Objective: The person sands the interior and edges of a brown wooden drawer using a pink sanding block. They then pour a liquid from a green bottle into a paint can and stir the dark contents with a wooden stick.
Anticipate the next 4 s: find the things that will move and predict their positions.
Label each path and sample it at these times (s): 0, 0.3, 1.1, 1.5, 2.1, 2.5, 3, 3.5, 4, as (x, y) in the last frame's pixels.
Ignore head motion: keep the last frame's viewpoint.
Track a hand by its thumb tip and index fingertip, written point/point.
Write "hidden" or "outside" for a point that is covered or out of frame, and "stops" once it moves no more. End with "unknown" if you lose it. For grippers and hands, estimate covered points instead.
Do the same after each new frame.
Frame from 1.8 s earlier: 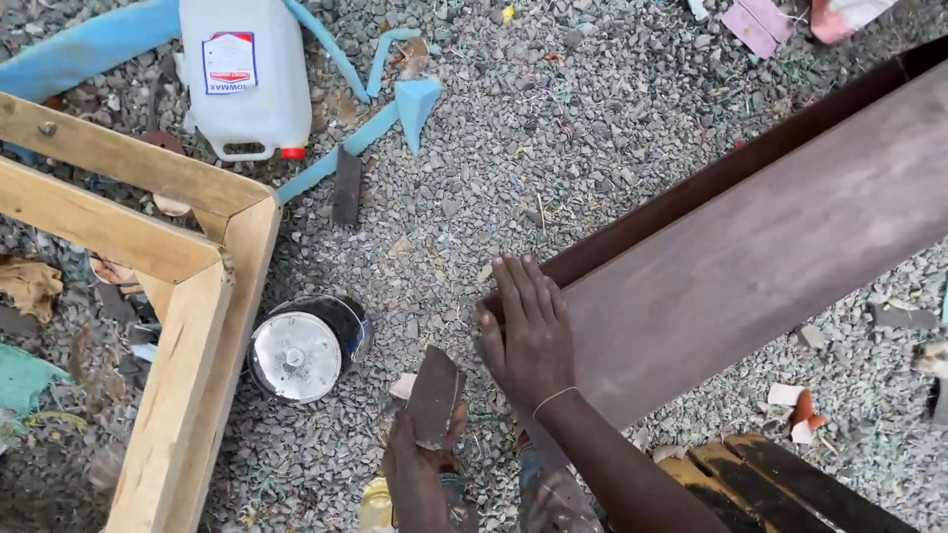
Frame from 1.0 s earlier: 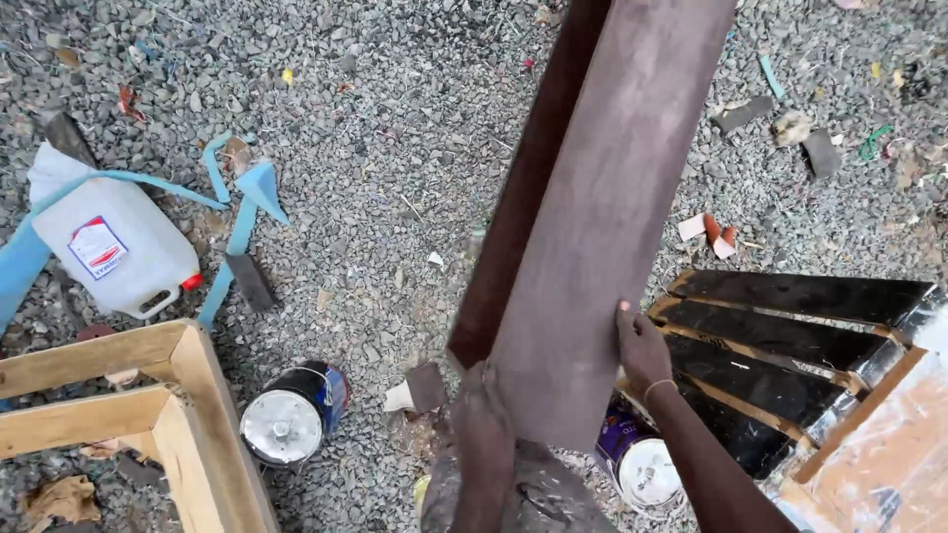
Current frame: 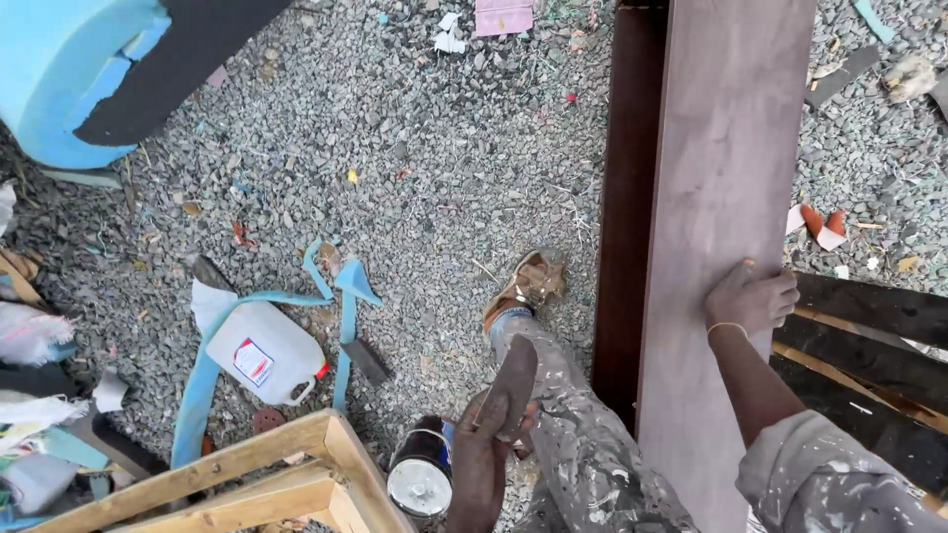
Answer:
brown wooden drawer: (711, 237) (701, 135) outside outside outside outside outside outside outside
folded pink-backed sandpaper: (512, 385) (550, 144) outside outside outside outside outside outside outside
left hand: (507, 398)/(509, 387) (541, 146)/(540, 147) outside outside outside outside outside outside outside
right hand: (752, 264)/(783, 274) (770, 69)/(787, 86) outside outside outside outside outside outside outside

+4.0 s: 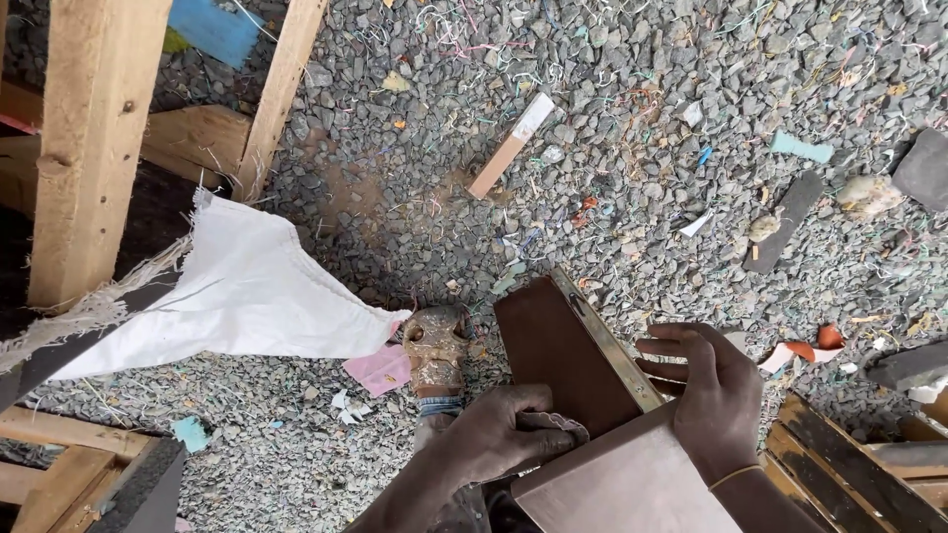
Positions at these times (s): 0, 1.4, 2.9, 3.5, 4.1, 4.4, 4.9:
brown wooden drawer: (607, 444) outside (616, 353) (616, 353) outside outside (612, 527)
folded pink-backed sandpaper: (554, 428) (734, 470) outside outside outside (741, 436) (698, 379)
dark square sandpaper: hidden hidden hidden outside outside (501, 528) (544, 396)
left hand: (568, 443)/(558, 422) (770, 438)/(749, 422) outside outside outside (540, 498)/(532, 491) (549, 409)/(550, 348)
right hand: (693, 342)/(647, 338) (825, 439)/(827, 395) outside outside outside (741, 428)/(762, 410) (678, 375)/(660, 357)

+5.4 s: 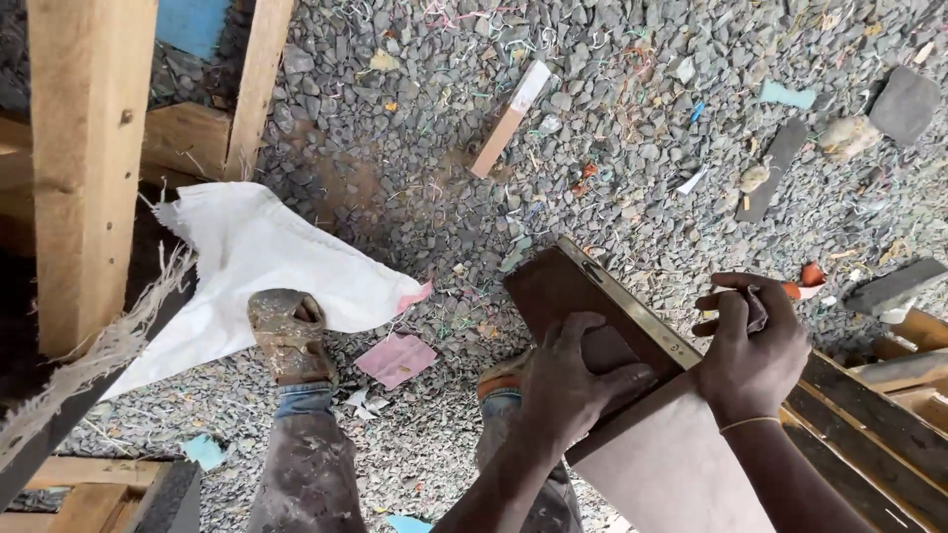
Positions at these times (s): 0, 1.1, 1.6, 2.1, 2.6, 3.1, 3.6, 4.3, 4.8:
brown wooden drawer: (652, 429) (647, 405) (644, 402) (652, 405) (640, 396) (645, 404) (648, 400) (631, 393) (641, 392)
folded pink-backed sandpaper: (754, 308) (743, 298) (737, 300) (743, 297) (740, 304) (739, 300) (744, 304) (728, 307) (740, 301)
dark square sandpaper: (610, 355) (612, 351) (576, 374) (613, 346) (556, 382) (605, 344) (575, 371) (585, 372) (564, 378)
left hand: (650, 370)/(602, 320) (659, 366)/(601, 343) (622, 394)/(566, 360) (666, 361)/(606, 337) (603, 400)/(564, 358) (650, 360)/(595, 331) (621, 387)/(566, 360) (632, 391)/(579, 361) (611, 402)/(566, 362)
right hand: (737, 296)/(711, 282) (719, 291)/(689, 287) (713, 301)/(686, 290) (716, 297)/(687, 285) (712, 302)/(683, 292) (716, 294)/(687, 287) (715, 302)/(687, 288) (702, 307)/(671, 294) (713, 302)/(686, 287)

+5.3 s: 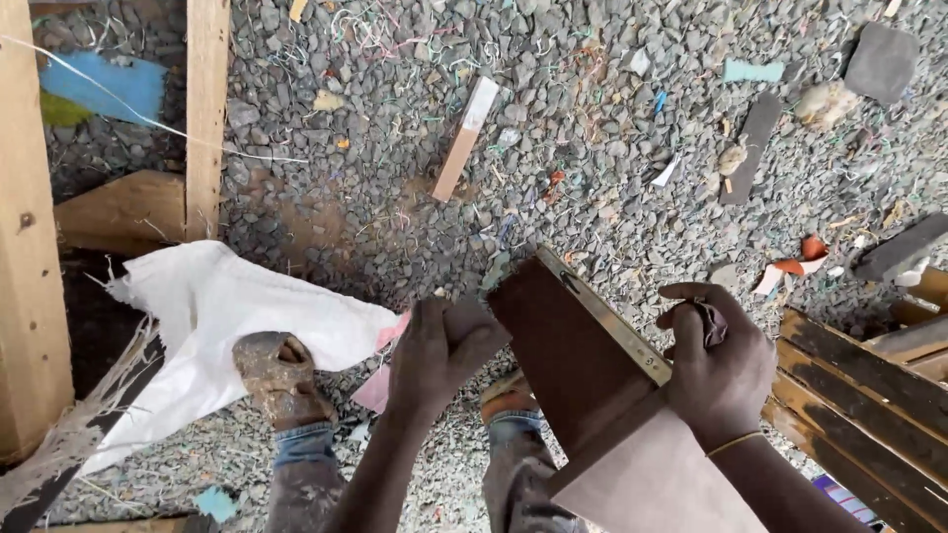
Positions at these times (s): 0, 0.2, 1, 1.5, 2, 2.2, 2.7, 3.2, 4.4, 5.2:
brown wooden drawer: (637, 437) (640, 450) (613, 422) (602, 381) (596, 357) (596, 390) (734, 515) (767, 530) (645, 420) (645, 420)
folded pink-backed sandpaper: (711, 321) (706, 323) (615, 337) (574, 343) (552, 342) (513, 311) (414, 319) (359, 268) hidden hidden
dark square sandpaper: (471, 323) (469, 244) (469, 244) (469, 244) (469, 244) (469, 244) (469, 244) (469, 244) hidden hidden
left hand: (486, 329)/(449, 311) (575, 353)/(527, 278) (621, 466)/(621, 383) (579, 385)/(576, 330) (547, 380)/(547, 331) (527, 328)/(511, 294) (418, 281)/(425, 262) (474, 295)/(449, 255) outside outside
right hand: (692, 312)/(662, 297) (668, 308)/(695, 275) (693, 320)/(647, 324) (691, 331)/(650, 329) (694, 324)/(650, 327) (688, 342)/(645, 344) (724, 326)/(678, 333) (734, 329)/(711, 323) outside outside

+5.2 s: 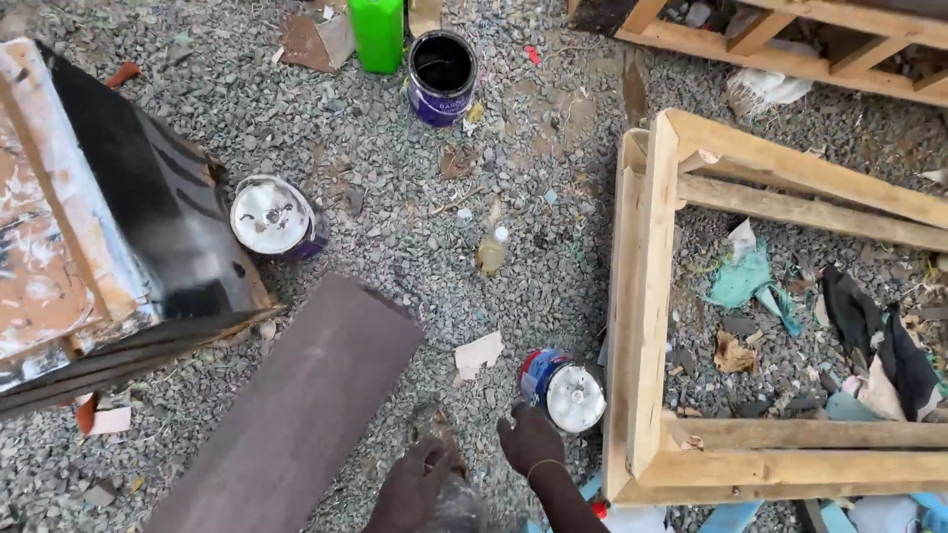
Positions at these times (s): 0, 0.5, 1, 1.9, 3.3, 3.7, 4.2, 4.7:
green plastic bottle: (376, 33) (376, 33) (376, 33) (386, 40) (371, 26) (375, 35) (406, 32) (473, 160)
white screw cap: hidden outside outside (394, 48) (344, 133) stops
small white bottle plug: hidden hidden hidden hidden outside outside outside (490, 73)
left hand: (452, 448)/(456, 460) (452, 242)/(452, 250) (384, 11)/outside outside outside outside outside (463, 88)/(443, 101)
right hand: (501, 420)/(511, 416) (472, 193)/(477, 210) (425, 21)/(437, 43) outside outside outside outside (492, 63)/(488, 87)

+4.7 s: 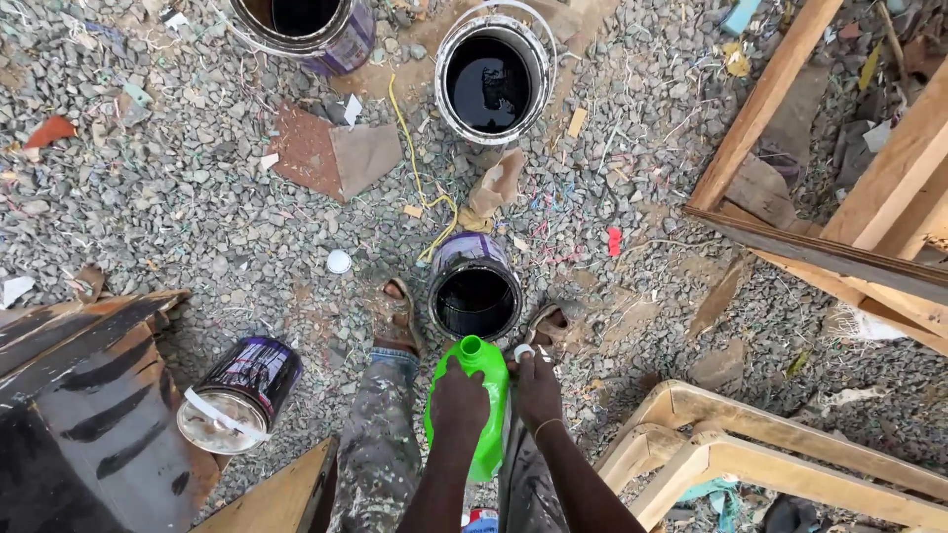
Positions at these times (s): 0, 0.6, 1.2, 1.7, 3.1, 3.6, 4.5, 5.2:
green plastic bottle: (468, 407) (490, 426) (489, 426) (488, 428) (478, 423) (478, 423) (432, 409) (316, 242)
small white bottle plug: (523, 352) (523, 357) (518, 358) (515, 356) (502, 359) (499, 360) (468, 387) (394, 269)
left hand: (478, 374)/(452, 359) (474, 362)/(466, 362) (474, 365)/(467, 368) (474, 365)/(463, 363) (476, 367)/(463, 361) (475, 366)/(466, 364) (451, 418)/(414, 390) (335, 256)/(332, 259)
right hand: (528, 354)/(513, 363) (528, 357)/(515, 376) (522, 358)/(511, 378) (515, 357)/(512, 377) (501, 370)/(504, 373) (501, 383)/(502, 368) (475, 385)/(473, 406) (400, 264)/(402, 290)

